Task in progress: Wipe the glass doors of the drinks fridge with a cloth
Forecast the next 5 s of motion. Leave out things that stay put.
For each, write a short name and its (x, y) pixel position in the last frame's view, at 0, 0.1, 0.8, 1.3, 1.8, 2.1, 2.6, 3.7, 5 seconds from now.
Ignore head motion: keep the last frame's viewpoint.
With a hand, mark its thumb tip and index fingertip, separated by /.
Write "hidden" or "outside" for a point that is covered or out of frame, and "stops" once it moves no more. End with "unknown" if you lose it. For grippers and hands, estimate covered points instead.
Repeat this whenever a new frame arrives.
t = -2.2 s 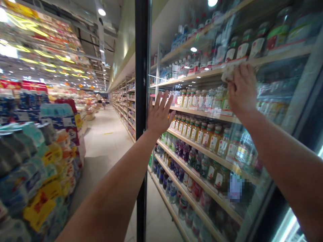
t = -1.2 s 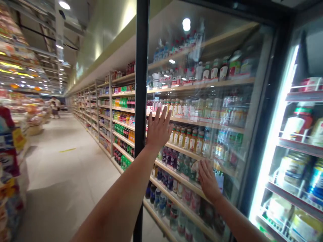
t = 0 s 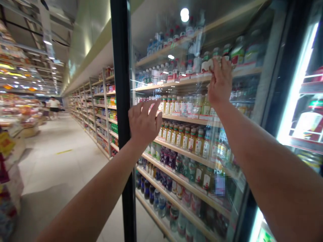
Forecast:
small off-white cloth: (216, 63) (215, 64) (210, 86) (211, 122) (218, 89) (213, 95) (223, 78) (217, 59) (225, 50)
left hand: (161, 112)/(161, 98) (161, 101)/(158, 84) (165, 92)/(156, 70) (167, 91)/(158, 68) (163, 92)/(156, 71) (164, 94)/(158, 69) (164, 93)/(157, 71) (160, 94)/(157, 73) (164, 93)/(156, 72)
right hand: (214, 74)/(215, 59) (215, 73)/(216, 58) (203, 105)/(211, 81) (218, 133)/(209, 119) (220, 99)/(215, 84) (206, 111)/(205, 91) (221, 86)/(215, 72) (215, 67)/(210, 57) (225, 62)/(216, 55)

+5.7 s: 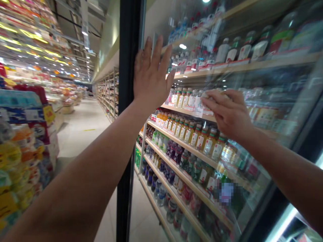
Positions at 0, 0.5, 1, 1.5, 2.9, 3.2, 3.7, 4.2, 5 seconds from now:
small off-white cloth: (214, 97) (223, 47) (224, 22) (199, 70) (182, 61) (178, 37) (181, 60) outside (161, 48)
left hand: (175, 73)/(178, 43) (172, 74)/(174, 48) (171, 77)/(171, 52) (173, 78)/(175, 44) (167, 82)/(185, 77) (170, 69)/(185, 55) (167, 86)/(184, 78) (177, 21)/(183, 8) (165, 83)/(173, 68)
right hand: (215, 106)/(202, 98) (225, 55)/(213, 48) (224, 32)/(215, 25) (203, 76)/(191, 64) (246, 113)/(244, 93) (244, 113)/(244, 93) (241, 114)/(243, 94) (242, 114)/(244, 94) (246, 115)/(249, 94)

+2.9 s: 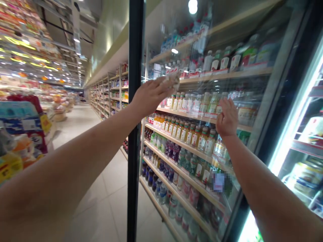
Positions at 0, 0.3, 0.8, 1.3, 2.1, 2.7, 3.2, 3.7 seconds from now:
small off-white cloth: (173, 81) (168, 65) (172, 80) (165, 32) (158, 75) (160, 64) (181, 66) (179, 68)
left hand: (163, 95)/(175, 91) (165, 86)/(174, 76) (163, 98)/(175, 91) (167, 53)/(171, 44) (161, 97)/(166, 86) (162, 84)/(171, 75) (180, 87)/(188, 76) (177, 87)/(185, 80)

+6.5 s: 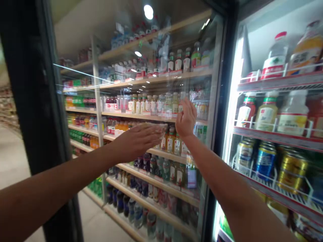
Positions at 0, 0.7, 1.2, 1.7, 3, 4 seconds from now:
small off-white cloth: (157, 129) (128, 35) (152, 106) (93, 25) (119, 61) (170, 68)
left hand: (149, 138)/(167, 137) (134, 63)/(143, 53) (143, 120)/(156, 119) (94, 49)/(114, 42) (114, 73)/(122, 23) outside
right hand: (183, 113)/(180, 101) (182, 115)/(180, 103) (182, 117)/(181, 103) (181, 116)/(182, 103) (144, 78)/(136, 41) (163, 83)/(156, 61)

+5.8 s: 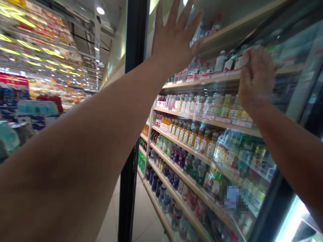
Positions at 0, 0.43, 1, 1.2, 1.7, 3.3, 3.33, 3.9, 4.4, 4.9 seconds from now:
small off-white cloth: (251, 55) (253, 53) (256, 50) (229, 63) (221, 75) (223, 81) (233, 76) (259, 80) (236, 91) (225, 86)
left hand: (195, 44)/(202, 10) (197, 43)/(203, 11) (198, 45)/(201, 19) (197, 46)/(202, 18) (194, 50)/(197, 26) (188, 60)/(192, 39) (188, 60)/(192, 39) (194, 58)/(201, 36) (189, 60)/(192, 38) (190, 60)/(191, 39)

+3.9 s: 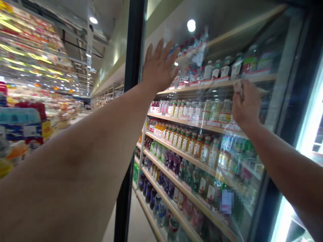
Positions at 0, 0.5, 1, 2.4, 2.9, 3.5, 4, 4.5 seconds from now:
small off-white cloth: (241, 87) (222, 97) (212, 93) (228, 87) (225, 90) (222, 94) (205, 101) (228, 70)
left hand: (182, 68)/(187, 49) (177, 69)/(180, 50) (178, 69)/(179, 51) (179, 68)/(187, 49) (177, 68)/(182, 51) (176, 69)/(180, 52) stops
right hand: (237, 94)/(239, 81) (221, 106)/(219, 91) (212, 101)/(210, 87) (226, 95)/(226, 80) unknown

